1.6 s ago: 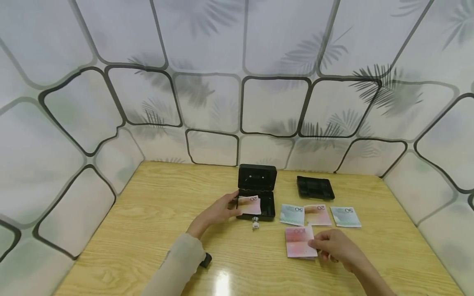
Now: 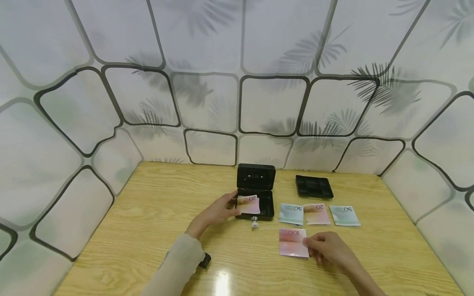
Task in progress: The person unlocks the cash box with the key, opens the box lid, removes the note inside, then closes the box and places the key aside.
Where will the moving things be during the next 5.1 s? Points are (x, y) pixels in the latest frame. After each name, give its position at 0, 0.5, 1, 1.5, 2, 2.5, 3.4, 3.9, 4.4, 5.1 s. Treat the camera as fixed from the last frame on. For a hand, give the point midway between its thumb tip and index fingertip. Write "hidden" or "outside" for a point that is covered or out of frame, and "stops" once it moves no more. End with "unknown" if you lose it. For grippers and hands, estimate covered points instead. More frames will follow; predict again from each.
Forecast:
orange-pink 20 banknote: (249, 205) (249, 205) (249, 205) (249, 205) (249, 204) (247, 202) (247, 200) (250, 196) (253, 192) (283, 193)
right hand: (304, 245) (305, 219) (281, 198) (263, 198) (258, 203) (255, 201) (253, 204) (256, 197) (260, 193) (290, 194)

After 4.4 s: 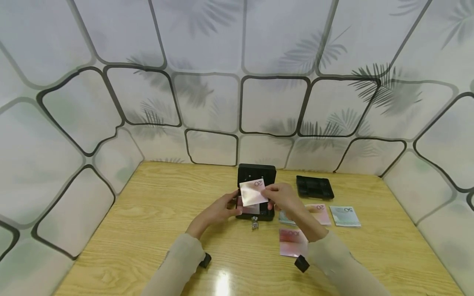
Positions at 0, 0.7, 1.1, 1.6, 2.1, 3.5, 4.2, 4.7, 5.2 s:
orange-pink 20 banknote: (253, 192) (283, 193) (301, 198) (328, 210) (337, 228) (325, 242) (328, 238) stops
right hand: (261, 193) (290, 194) (309, 201) (334, 214) (343, 233) (332, 244) (339, 224) (315, 208) (283, 197)

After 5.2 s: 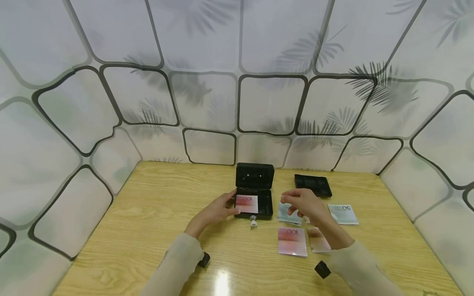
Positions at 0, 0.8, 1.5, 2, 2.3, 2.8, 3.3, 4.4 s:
pink 100 banknote: (247, 204) (247, 204) (246, 203) (246, 202) (245, 201) (246, 199) (249, 197) (260, 189)
right hand: (281, 196) (261, 199) (257, 201) (253, 200) (252, 205) (255, 203) (256, 203) (272, 196)

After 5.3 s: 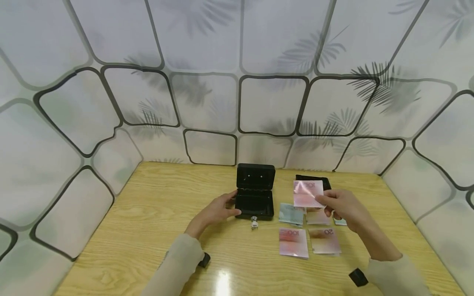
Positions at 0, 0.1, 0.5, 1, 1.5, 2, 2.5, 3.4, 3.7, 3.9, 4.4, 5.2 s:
pink 100 banknote: (308, 193) (315, 196) (341, 206) (374, 221) (368, 238) (359, 241) (357, 242) stops
right hand: (321, 201) (327, 204) (353, 214) (382, 229) (379, 245) (370, 249) (364, 246) (360, 203) (346, 189) (340, 185) (330, 184) (322, 187)

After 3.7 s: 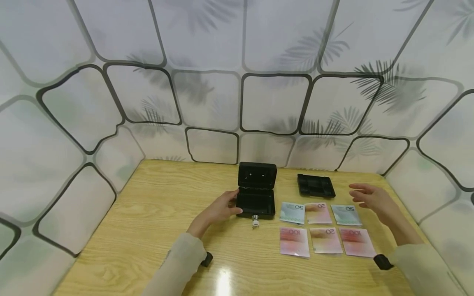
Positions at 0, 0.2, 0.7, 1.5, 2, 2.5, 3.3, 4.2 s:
black plastic coin tray: (316, 186) (316, 186) (316, 186) (316, 185) (316, 186) (317, 185) (311, 180) (276, 197)
right hand: (348, 188) (342, 184) (332, 184) (324, 186) (322, 188) (323, 187) (317, 181) (283, 197)

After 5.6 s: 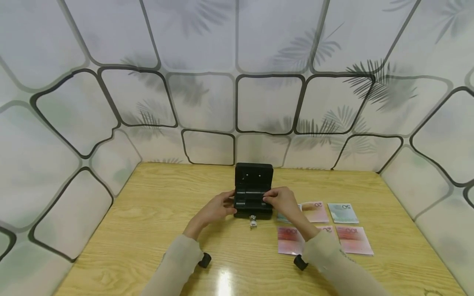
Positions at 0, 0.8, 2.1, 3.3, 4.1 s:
left hand: (237, 199) (238, 201) (237, 201) (230, 166) (238, 162)
right hand: (263, 198) (262, 201) (263, 202) (275, 170) (269, 165)

